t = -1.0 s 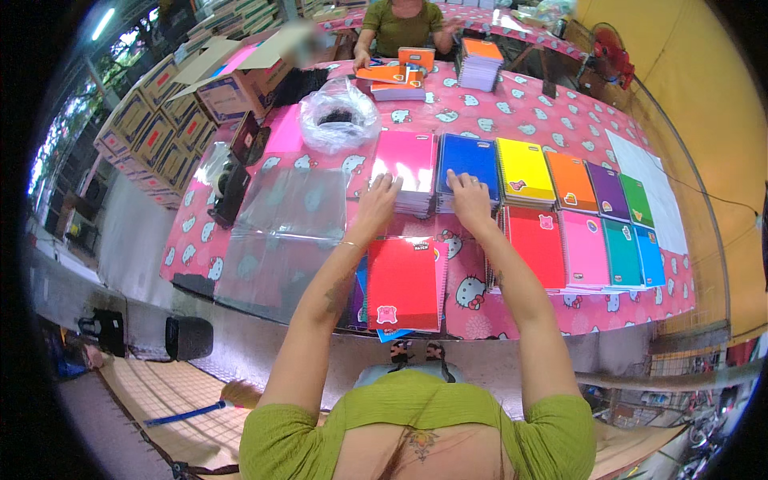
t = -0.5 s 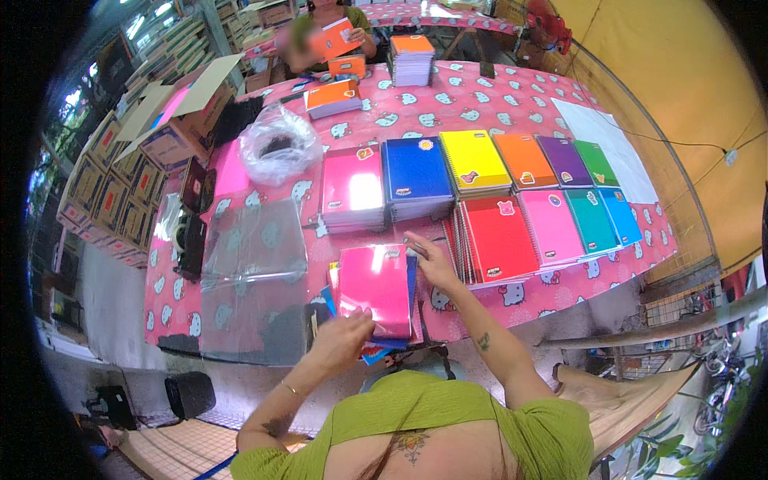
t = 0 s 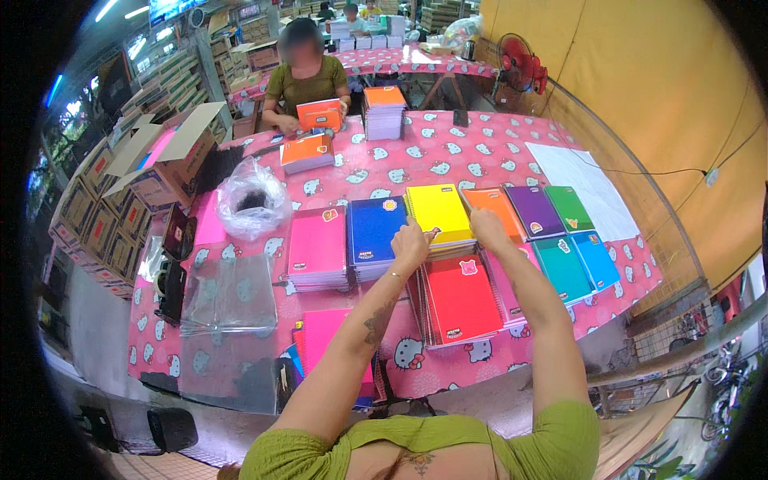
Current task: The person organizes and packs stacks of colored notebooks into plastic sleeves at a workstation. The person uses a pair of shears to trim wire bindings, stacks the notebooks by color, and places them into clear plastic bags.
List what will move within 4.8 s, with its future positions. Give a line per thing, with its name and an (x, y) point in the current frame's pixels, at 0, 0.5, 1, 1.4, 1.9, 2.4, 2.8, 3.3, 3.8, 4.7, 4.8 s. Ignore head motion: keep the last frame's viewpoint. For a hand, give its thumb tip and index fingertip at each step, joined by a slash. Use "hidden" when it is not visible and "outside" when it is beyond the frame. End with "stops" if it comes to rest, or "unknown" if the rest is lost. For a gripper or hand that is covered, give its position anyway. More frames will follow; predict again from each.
yellow spiral notebook: (439, 214) (249, 275) (308, 320) stops
orange spiral notebook: (494, 214) (329, 360) hidden hidden hidden hidden hidden hidden hidden hidden hidden
purple spiral notebook: (534, 210) (534, 210) (528, 205) (486, 212) (426, 196) (331, 365) stops
green spiral notebook: (569, 208) (569, 208) (569, 208) (561, 205) (524, 218) (373, 362) stops
left hand: (429, 231)/(411, 228) (269, 293)/(264, 269) (417, 259)/(404, 238) (475, 225)/(452, 197) (404, 202)/(381, 170) (296, 360)/(278, 339) (280, 375)/(281, 368) (279, 375)/(280, 374) (282, 377)/(281, 376) (271, 370)/(272, 368) (260, 362)/(263, 362)
right hand: (474, 216)/(476, 210) (370, 350)/(352, 343) (508, 219)/(513, 205) (543, 207)/(548, 199) (528, 251)/(536, 231) (405, 372)/(397, 367) (451, 429)/(445, 432) (436, 450)/(430, 453) (440, 437)/(434, 440) (482, 411)/(481, 405) (490, 405)/(489, 399)

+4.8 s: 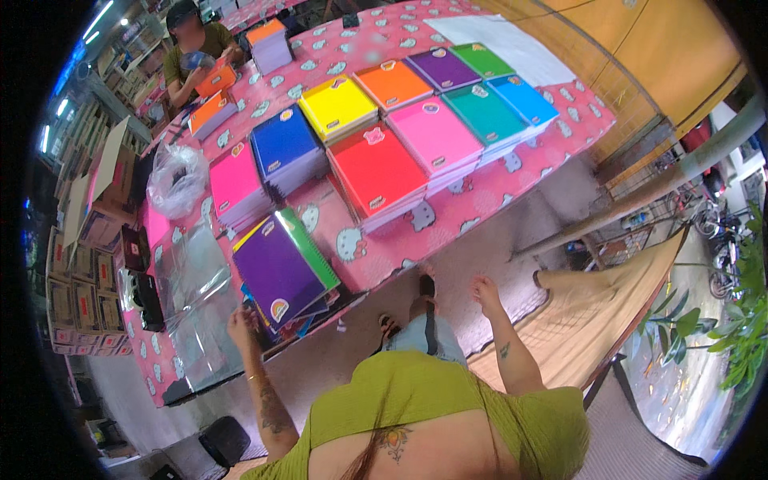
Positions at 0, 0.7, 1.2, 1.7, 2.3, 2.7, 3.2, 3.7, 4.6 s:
teal spiral notebook: (485, 113) (475, 112) (303, 187) (259, 278) (259, 278) hidden hidden hidden hidden
light blue spiral notebook: (522, 100) (514, 102) (402, 121) (343, 183) (274, 271) hidden hidden hidden hidden
red spiral notebook: (377, 168) (377, 168) (377, 168) (377, 168) (248, 218) (263, 293) (266, 286) (266, 286) hidden
light pink spiral notebook: (434, 134) (434, 134) (434, 134) (434, 134) (429, 136) (302, 264) (307, 267) hidden hidden
hot pink spiral notebook: (234, 178) (234, 178) (234, 178) (234, 178) (234, 178) (234, 178) (215, 205) (260, 282) (263, 271)
dark blue spiral notebook: (283, 142) (283, 142) (283, 142) (283, 142) (283, 142) (283, 142) (272, 154) (299, 269) (299, 269)
yellow spiral notebook: (337, 107) (337, 107) (337, 107) (337, 107) (337, 107) (337, 107) (337, 107) (337, 107) (223, 103)
orange spiral notebook: (392, 83) (392, 83) (392, 83) (392, 83) (392, 83) (392, 83) (392, 83) (392, 83) (375, 72)
left hand: (237, 308)/(241, 307) (503, 149)/(510, 126) (242, 193)/(257, 151) (337, 208)/(314, 178) (159, 253)/(174, 230) (247, 227)/(244, 224) (193, 221)/(187, 219) (247, 211)/(245, 201) (203, 108)/(195, 98)
right hand: (473, 281)/(471, 275) (533, 104)/(544, 85) (443, 141)/(449, 94) (424, 178)/(406, 141) (463, 158)/(456, 140) (328, 273)/(318, 260) (295, 166)/(287, 155) (315, 244)/(314, 231) (391, 76)/(399, 58)

